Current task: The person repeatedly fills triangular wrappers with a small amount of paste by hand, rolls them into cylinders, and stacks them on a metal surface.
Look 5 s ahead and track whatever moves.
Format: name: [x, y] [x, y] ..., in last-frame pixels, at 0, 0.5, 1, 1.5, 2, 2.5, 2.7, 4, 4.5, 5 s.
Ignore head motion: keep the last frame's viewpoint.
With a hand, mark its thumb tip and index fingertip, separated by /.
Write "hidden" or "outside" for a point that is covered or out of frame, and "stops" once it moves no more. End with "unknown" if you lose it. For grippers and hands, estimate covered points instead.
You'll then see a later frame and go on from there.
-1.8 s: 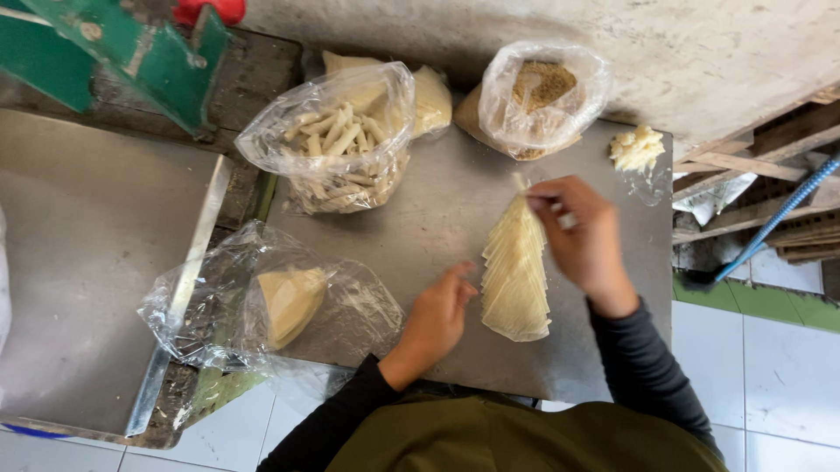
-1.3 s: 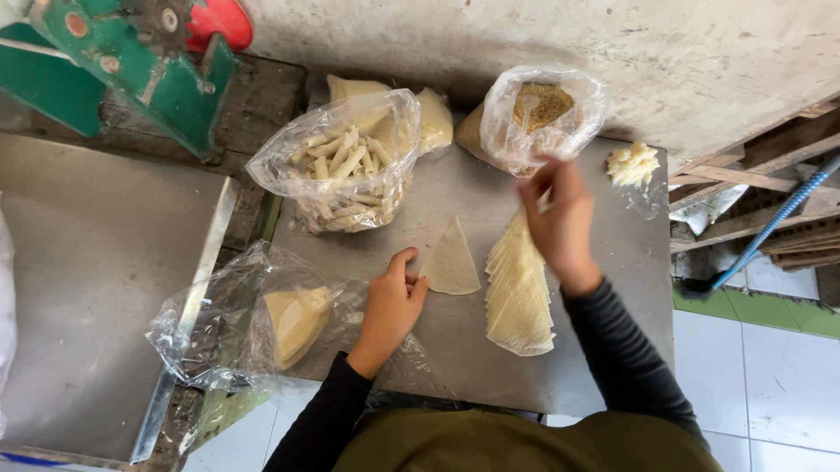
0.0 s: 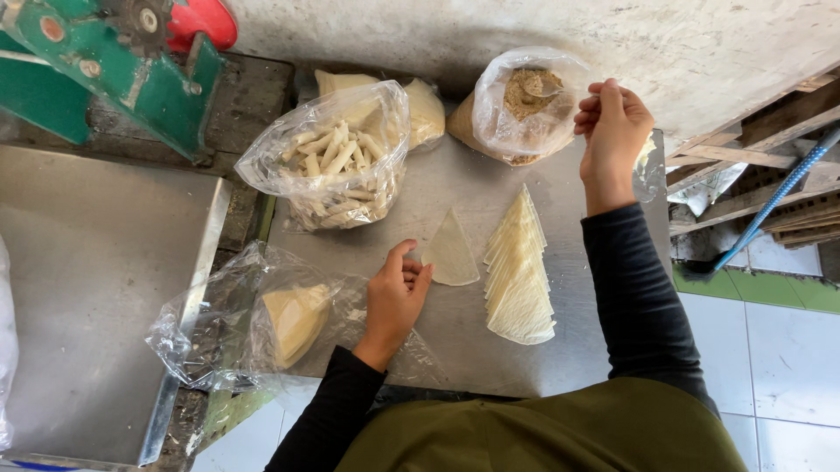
small clear plastic spoon: [564, 89] [493, 226] [465, 266] [492, 272] hidden hidden hidden hidden hidden hidden
left hand: [431, 267]/[415, 243] [428, 274]/[417, 244] [429, 276]/[417, 244] [433, 278]/[419, 244] [438, 277]/[431, 246] [444, 279]/[439, 254] [444, 279]/[441, 253] [441, 284]/[442, 252] [438, 258]/[435, 235] [441, 258]/[436, 245]
right hand: [611, 80]/[591, 90] [543, 214]/[528, 220] [490, 266]/[483, 261] [520, 268]/[515, 266] [487, 205]/[491, 176] [483, 284]/[476, 276] [481, 287]/[474, 271] [450, 273]/[449, 268] [451, 263]/[462, 252] [449, 260]/[455, 259]

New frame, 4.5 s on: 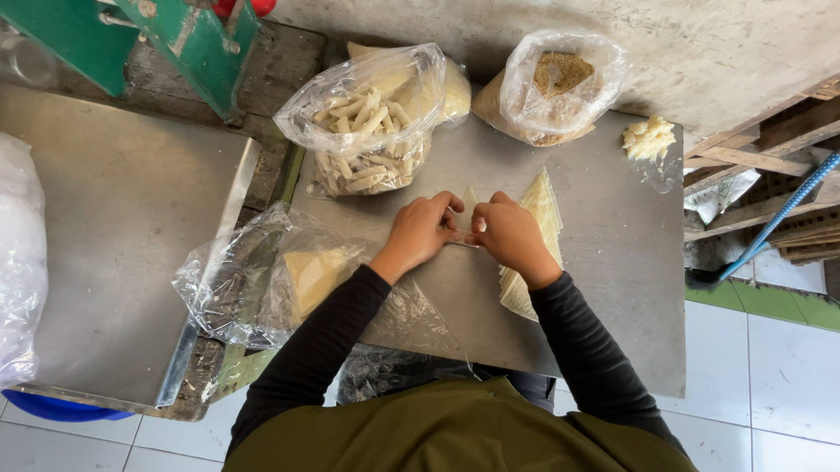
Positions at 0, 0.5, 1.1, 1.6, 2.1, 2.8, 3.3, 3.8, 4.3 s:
triangular pastry wrapper: [465, 233] [466, 223] [469, 228] [469, 223] [467, 216] [475, 199] hidden hidden hidden
triangular pastry wrapper: hidden hidden hidden hidden hidden [538, 287] [538, 287] [536, 278] [554, 159]
left hand: [458, 233]/[457, 210] [461, 233]/[457, 220] [467, 232]/[466, 213] [461, 224]/[465, 202] [463, 213]/[449, 178] [473, 196]/[476, 176] [395, 123]/[369, 88] [503, 293]/[513, 274] [478, 265]/[482, 243]
right hand: [469, 240]/[481, 230] [469, 236]/[474, 235] [472, 234]/[477, 235] [472, 230]/[475, 225] [474, 215]/[488, 197] [541, 208]/[542, 200] [547, 285]/[558, 267] [550, 289]/[550, 282] [538, 186]/[539, 181]

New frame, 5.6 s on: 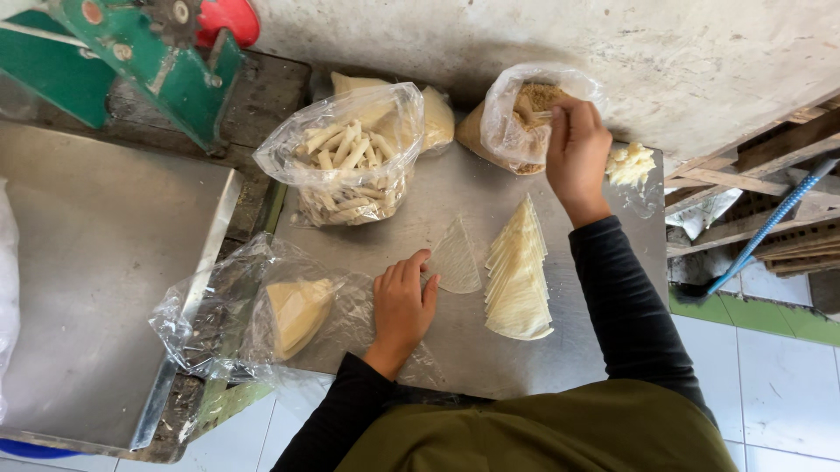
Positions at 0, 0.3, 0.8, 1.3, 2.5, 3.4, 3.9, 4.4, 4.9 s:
triangular pastry wrapper: [454, 262] [454, 262] [454, 262] [454, 262] [454, 262] [450, 275] [448, 275] [440, 268] [438, 267]
small clear plastic spoon: [547, 114] [566, 109] [577, 112] [524, 228] [513, 293] hidden hidden hidden hidden
left hand: [436, 278]/[427, 253] [436, 277]/[422, 249] [432, 270]/[429, 246] [430, 287]/[420, 258] [428, 291]/[421, 268] [444, 298]/[438, 266] [445, 296]/[440, 265] [436, 296]/[440, 267] [440, 302]/[456, 281]
right hand: [558, 105]/[556, 109] [596, 95]/[589, 99] [611, 101]/[599, 104] [571, 221]/[560, 222] [548, 290]/[540, 286] [484, 309]/[488, 294] [478, 301]/[480, 295] [460, 306]/[456, 291] [455, 308]/[451, 289]

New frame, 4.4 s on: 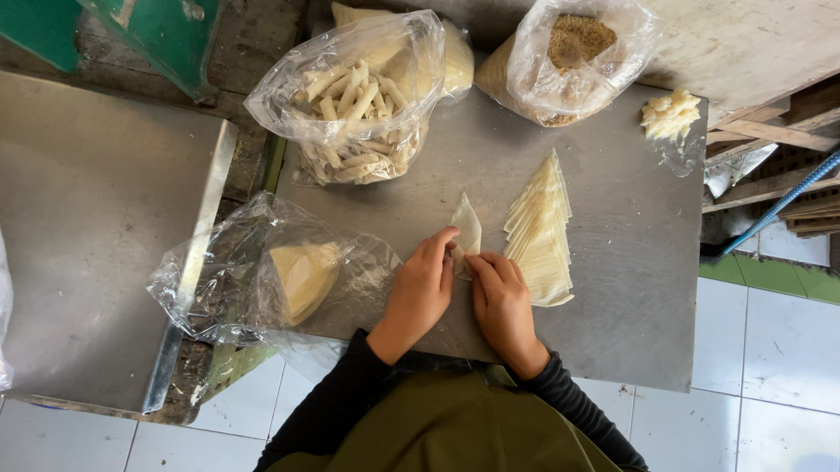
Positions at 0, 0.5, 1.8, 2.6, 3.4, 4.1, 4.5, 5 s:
triangular pastry wrapper: [465, 236] [463, 234] [467, 239] [464, 241] [470, 241] [463, 220] [443, 151] hidden
left hand: [451, 262]/[455, 231] [455, 268]/[472, 245] [458, 245]/[454, 226] [460, 241]/[457, 226] [461, 242]/[459, 225] [460, 200]/[450, 165] [427, 148]/[420, 109] [504, 242]/[518, 208]
right hand: [476, 272]/[472, 257] [471, 274]/[467, 254] [467, 249]/[476, 247] [471, 240]/[472, 238] [475, 240]/[476, 235] [490, 163]/[499, 160] [530, 279]/[537, 260] [533, 307]/[535, 290]

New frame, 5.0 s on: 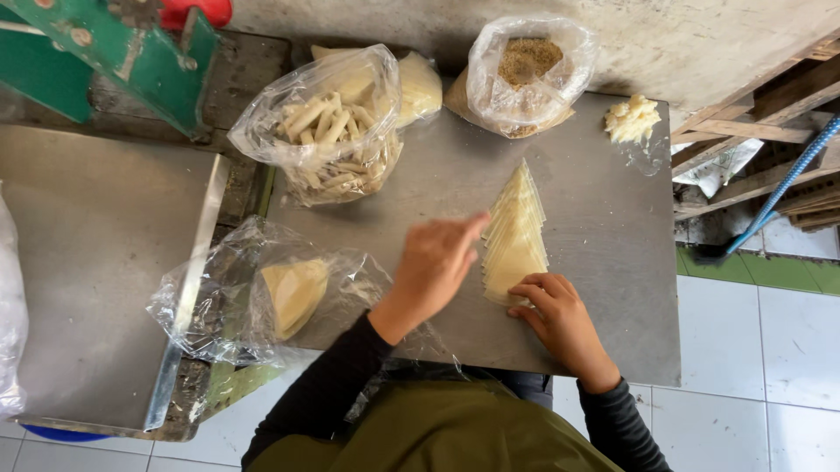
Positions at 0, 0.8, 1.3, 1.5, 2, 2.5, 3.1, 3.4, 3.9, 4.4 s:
triangular pastry wrapper: [514, 275] [553, 252] [444, 236] stops
small clear plastic spoon: hidden hidden hidden hidden [553, 63] [553, 71] [487, 217] [464, 241] [476, 261] [547, 55]
left hand: [478, 248]/[484, 214] [492, 279]/[499, 254] [423, 235]/[421, 223] [432, 251]/[417, 223] [425, 249]/[415, 222] [425, 250]/[415, 223] [422, 256]/[411, 226] [421, 256]/[411, 227] [422, 254]/[410, 228] [428, 256]/[422, 226]
right hand: [513, 310]/[513, 293] [572, 240]/[569, 235] [449, 248]/[441, 234] [532, 138]/[567, 121] [583, 55]/[571, 55] [590, 65]/[570, 69] [535, 209]/[518, 210] [497, 236]/[482, 236] [506, 266]/[493, 261] [576, 41]/[585, 20]

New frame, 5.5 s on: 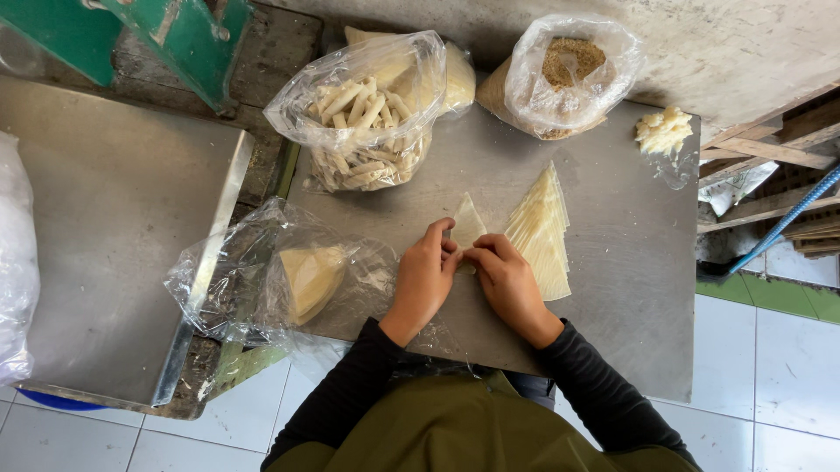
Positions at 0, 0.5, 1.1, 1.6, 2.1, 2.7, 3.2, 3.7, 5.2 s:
triangular pastry wrapper: [467, 236] [469, 237] [467, 242] [464, 234] [466, 230] [465, 218] [474, 185] [487, 180] hidden
left hand: [458, 254]/[452, 222] [454, 257]/[467, 239] [460, 242]/[463, 218] [460, 238]/[452, 219] [461, 236]/[454, 221] [456, 213]/[453, 184] [465, 140]/[469, 116] [486, 183]/[486, 167] [511, 281]/[513, 254]
right hand: [478, 264]/[468, 250] [467, 275]/[467, 254] [469, 243]/[475, 234] [472, 237]/[482, 235] [473, 239]/[481, 237] [477, 215]/[482, 205] [477, 145]/[489, 138] [555, 133]/[561, 133] [694, 120]/[662, 125]

